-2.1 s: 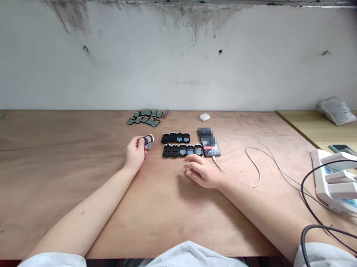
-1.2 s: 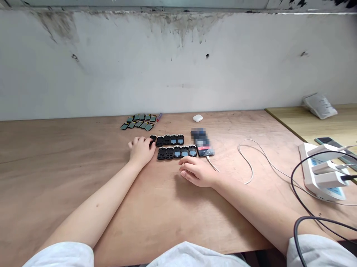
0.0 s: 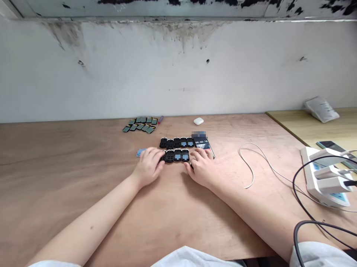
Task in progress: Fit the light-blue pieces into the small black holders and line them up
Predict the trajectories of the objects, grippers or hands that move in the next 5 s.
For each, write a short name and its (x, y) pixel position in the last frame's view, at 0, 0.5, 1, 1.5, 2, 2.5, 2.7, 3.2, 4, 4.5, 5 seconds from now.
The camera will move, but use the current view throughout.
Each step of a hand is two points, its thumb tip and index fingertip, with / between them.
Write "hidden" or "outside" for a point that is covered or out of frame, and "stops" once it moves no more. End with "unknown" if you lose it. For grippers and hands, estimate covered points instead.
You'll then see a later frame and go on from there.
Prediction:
small black holder: (192, 162) (184, 185) (174, 171) (146, 148) (157, 153) (161, 153) stops
left hand: (162, 162)/(165, 154) (182, 191)/(184, 181) (171, 176)/(175, 171) (140, 146)/(142, 147) (156, 158)/(159, 159) (161, 164)/(165, 161) (161, 164)/(166, 161) (159, 163)/(164, 159) (151, 157)/(150, 151) (150, 157)/(151, 153) (152, 158)/(154, 154)
right hand: (185, 164)/(188, 165) (182, 177)/(182, 181) (184, 175)/(177, 170) (186, 172)/(181, 173) (186, 173)/(181, 174) (184, 171)/(180, 171) (184, 169)/(180, 163) (182, 166)/(180, 155) (183, 164)/(181, 152) stops

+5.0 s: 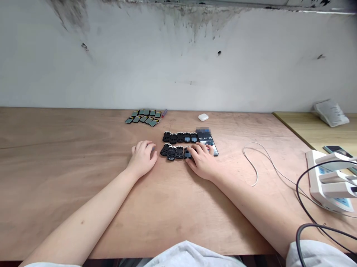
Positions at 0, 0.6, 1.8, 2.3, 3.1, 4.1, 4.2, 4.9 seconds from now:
small black holder: (194, 137) (194, 137) (194, 137) (194, 137) (193, 137) (197, 160) (197, 160) (178, 175)
left hand: (155, 152)/(156, 147) (155, 152)/(157, 148) (156, 152)/(157, 148) (155, 152)/(157, 148) (156, 152)/(158, 148) (173, 168)/(177, 152) (173, 167)/(177, 149) (176, 178)/(181, 168)
right hand: (188, 158)/(186, 149) (188, 158)/(186, 150) (187, 157)/(188, 148) (187, 157)/(189, 148) (188, 153)/(192, 142) (189, 161)/(195, 160) (189, 162)/(196, 165) (185, 182)/(180, 183)

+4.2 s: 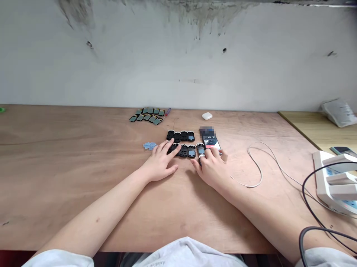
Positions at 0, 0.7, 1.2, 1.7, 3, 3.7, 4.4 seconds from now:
small black holder: (201, 159) (182, 174) (185, 164) (155, 139) (163, 132) (171, 134) (172, 135)
left hand: (176, 166)/(181, 147) (180, 176)/(185, 166) (174, 167)/(183, 162) (152, 139)/(150, 135) (161, 139)/(165, 137) (170, 141)/(173, 138) (175, 169)/(182, 162)
right hand: (193, 161)/(199, 164) (188, 180)/(184, 181) (188, 170)/(184, 164) (190, 170)/(186, 169) (189, 171)/(186, 172) (195, 157)/(194, 151) (190, 164)/(193, 164)

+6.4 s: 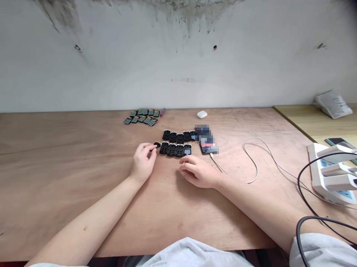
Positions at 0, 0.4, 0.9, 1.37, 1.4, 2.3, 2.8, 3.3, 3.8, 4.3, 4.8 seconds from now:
small black holder: (156, 146) (158, 148) (161, 153) (170, 156) stops
left hand: (155, 149)/(158, 147) (157, 151)/(160, 151) (161, 154)/(163, 155) (167, 164)/(172, 163) (167, 163)/(172, 162) (165, 156)/(166, 148) (170, 147)/(171, 144) (169, 150)/(170, 149) (170, 150)/(171, 149) stops
right hand: (184, 172)/(181, 173) (184, 172)/(181, 173) (184, 173)/(181, 174) (184, 172)/(181, 174) (184, 172)/(181, 173) (186, 163)/(183, 157) (186, 162)/(184, 154) stops

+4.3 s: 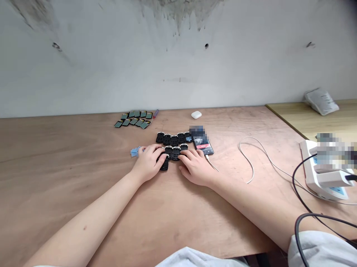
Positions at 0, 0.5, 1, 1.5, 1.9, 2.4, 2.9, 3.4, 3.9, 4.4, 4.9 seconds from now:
small black holder: (188, 137) (188, 137) (188, 137) (188, 137) (191, 146) (192, 157) (179, 169) (175, 172) (176, 173) (173, 174) (173, 176)
small black holder: (176, 154) (175, 152) (174, 152) (178, 165) stops
small black holder: (165, 163) (165, 163) (165, 163) (165, 168) (149, 150) (150, 139) (157, 140) (160, 145) stops
light-blue piece: (189, 139) (189, 139) (189, 139) (188, 140) (186, 148) (182, 159) (178, 173) (175, 173) (173, 174) (171, 174) hidden
left hand: (164, 154)/(166, 152) (164, 157)/(167, 153) (167, 160)/(171, 152) (165, 160)/(168, 158) (150, 143)/(152, 139) (150, 137)/(148, 135) (157, 142)/(158, 139) (172, 179)/(176, 173) (175, 178)/(179, 174) (167, 167)/(168, 171) (171, 182)/(173, 173)
right hand: (181, 167)/(178, 159) (181, 167)/(176, 157) (178, 164)/(176, 154) (180, 154)/(184, 144) (182, 162)/(186, 154) (182, 170)/(188, 166) (177, 191)/(178, 184) (180, 183)/(176, 174) (179, 182)/(174, 170) (179, 182)/(176, 172) (180, 181)/(176, 172)

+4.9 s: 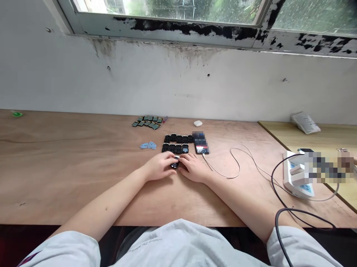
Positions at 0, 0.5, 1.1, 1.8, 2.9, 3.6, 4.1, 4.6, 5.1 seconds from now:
small black holder: (175, 162) (157, 144) (167, 146) (166, 147) (166, 147) (166, 147) hidden hidden hidden
small black holder: (178, 149) (178, 149) (178, 149) (178, 149) (178, 149) (178, 149) (178, 149) (188, 148) (191, 147)
small black holder: (185, 148) (185, 148) (191, 147) (178, 166) (181, 165) (160, 146) (166, 148) hidden hidden
light-blue piece: (185, 150) (185, 150) (183, 158) (179, 169) hidden hidden hidden hidden hidden
left hand: (173, 167)/(175, 162) (158, 150)/(157, 152) (165, 154)/(170, 151) (174, 166)/(177, 163) (150, 144)/(151, 143) (161, 153)/(164, 152) (167, 155)/(168, 155) (171, 154)/(172, 148) (171, 154)/(171, 152)
right hand: (180, 169)/(177, 162) (182, 166)/(178, 160) (188, 156)/(189, 151) (179, 175)/(178, 170) (179, 173)/(179, 160) (182, 165)/(179, 157) (181, 165)/(179, 160) (179, 163)/(177, 154) (182, 160)/(182, 155)

